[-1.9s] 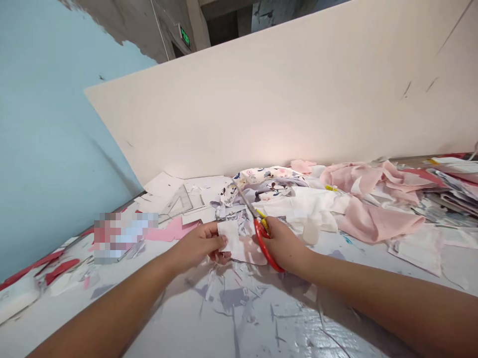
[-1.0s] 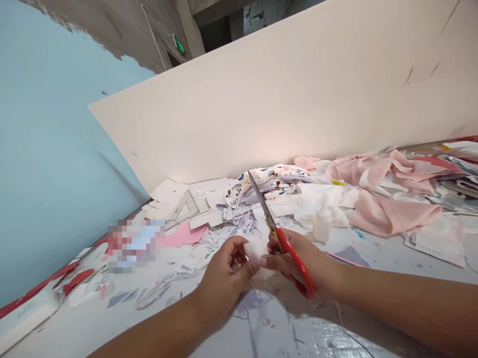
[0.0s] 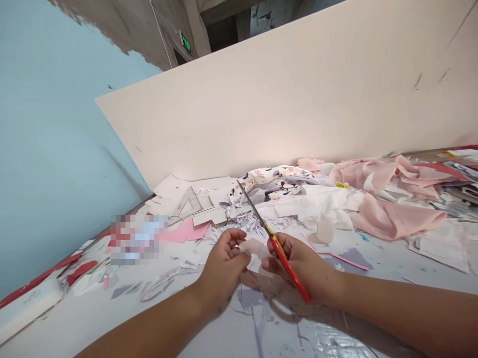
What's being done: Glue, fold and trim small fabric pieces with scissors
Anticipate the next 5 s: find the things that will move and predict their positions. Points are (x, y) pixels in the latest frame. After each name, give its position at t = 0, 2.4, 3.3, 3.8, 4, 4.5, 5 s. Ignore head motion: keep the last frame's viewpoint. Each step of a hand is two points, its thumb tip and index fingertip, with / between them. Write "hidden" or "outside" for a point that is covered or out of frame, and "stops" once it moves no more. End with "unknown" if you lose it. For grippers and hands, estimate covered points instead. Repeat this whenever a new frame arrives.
red and yellow scissors: (272, 237) (275, 227) (282, 239) stops
small white fabric piece: (255, 254) (252, 248) (221, 184) (234, 180) (236, 184) (245, 180) (238, 184)
left hand: (249, 254)/(244, 237) (244, 242)/(242, 247) (220, 182)/(214, 185) (236, 182)/(234, 185) (239, 186)/(237, 188) (237, 184)/(230, 189) (238, 184)/(231, 188)
right hand: (258, 267)/(275, 253) (269, 232)/(275, 246) (277, 256)/(270, 254) (273, 249)/(288, 266) (278, 240)/(281, 262) (281, 237)/(285, 263) (282, 235)/(295, 268)

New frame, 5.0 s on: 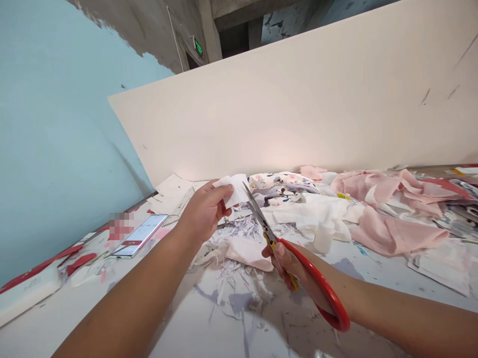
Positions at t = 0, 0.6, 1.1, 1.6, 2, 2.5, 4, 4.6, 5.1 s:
red and yellow scissors: (276, 245) (274, 248) (274, 250) (275, 250) (274, 250) (274, 250) (277, 249) (277, 250) (274, 254)
small white fabric piece: (236, 189) (234, 189) (240, 193) (242, 197) (242, 199) stops
left hand: (236, 188)/(229, 192) (232, 188)/(228, 188) (235, 193)/(233, 188) (238, 197)/(235, 188) (241, 199)/(241, 189) (240, 200)/(245, 186) (236, 194)/(229, 212) (234, 196)/(224, 207) (235, 197)/(224, 207)
right hand: (275, 242)/(287, 276) (283, 239)/(268, 273) (286, 243)/(266, 281) (286, 243)/(267, 280) (284, 245)/(265, 282) (281, 245)/(265, 279) (276, 246)/(283, 279) (272, 247)/(286, 281) (288, 260)/(266, 284)

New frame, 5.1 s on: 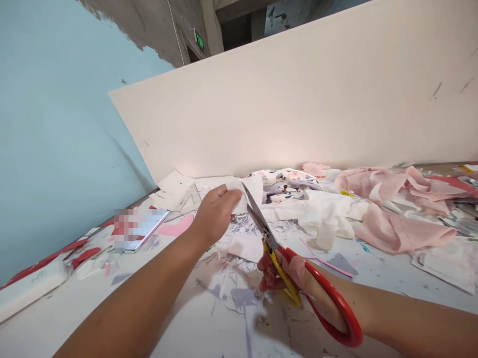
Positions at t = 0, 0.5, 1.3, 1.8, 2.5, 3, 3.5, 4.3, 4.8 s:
red and yellow scissors: (277, 250) (279, 246) (282, 241) (284, 241) (285, 240) (282, 231) (295, 224) (290, 231) (282, 248)
small white fabric piece: (241, 196) (247, 199) (253, 201) (255, 202) (253, 202) (246, 205) (263, 262) (244, 226) (249, 203)
left hand: (238, 193)/(227, 203) (245, 197)/(230, 207) (248, 199)/(240, 211) (250, 200)/(240, 215) (247, 199)/(236, 214) (244, 205)/(233, 210) (264, 268)/(262, 269) (236, 230)/(238, 225) (245, 200)/(241, 202)

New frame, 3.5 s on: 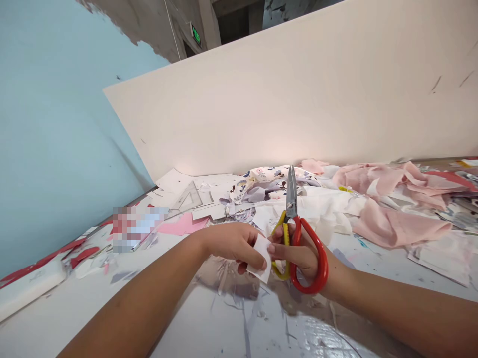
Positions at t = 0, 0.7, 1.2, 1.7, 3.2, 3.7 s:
red and yellow scissors: (293, 221) (288, 227) (280, 244) stops
small white fabric piece: (261, 259) (242, 224) (247, 200) (246, 193) (249, 196) (251, 196)
left hand: (262, 265)/(260, 265) (234, 227)/(236, 223) (242, 197)/(238, 200) (242, 188)/(239, 195) (245, 194)/(241, 200) (247, 194)/(242, 201)
right hand: (270, 244)/(277, 237) (273, 257)/(266, 240) (272, 263)/(262, 253) (285, 263)/(264, 260) (273, 251)/(283, 275) (272, 252)/(282, 276)

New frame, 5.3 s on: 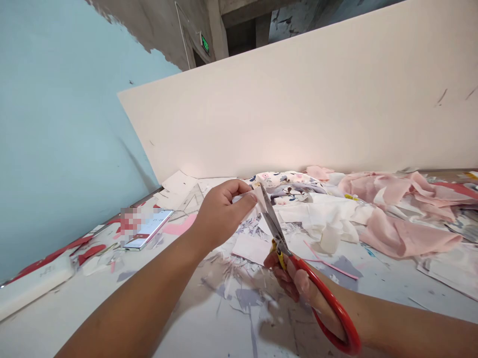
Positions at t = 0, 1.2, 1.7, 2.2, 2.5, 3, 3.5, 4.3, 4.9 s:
small white fabric piece: (258, 200) (262, 204) (265, 206) (265, 208) stops
left hand: (255, 195)/(250, 204) (258, 200)/(253, 209) (262, 203)/(255, 212) stops
right hand: (294, 272)/(272, 271) (301, 269)/(269, 265) (292, 255)/(282, 277) unknown

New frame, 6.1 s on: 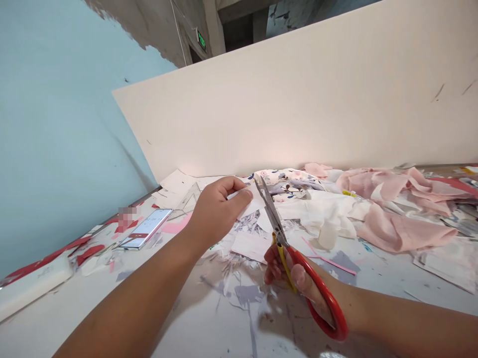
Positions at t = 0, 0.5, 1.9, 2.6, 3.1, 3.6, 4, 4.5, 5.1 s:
small white fabric piece: (252, 200) (250, 197) (258, 201) (261, 203) (262, 204) (261, 204) (261, 203) stops
right hand: (295, 265)/(274, 270) (294, 275)/(271, 272) (302, 273)/(269, 264) (293, 257)/(290, 276) (287, 254)/(291, 276) (285, 254)/(289, 276) (283, 253)/(289, 276) (280, 257)/(287, 280) (280, 254)/(283, 280)

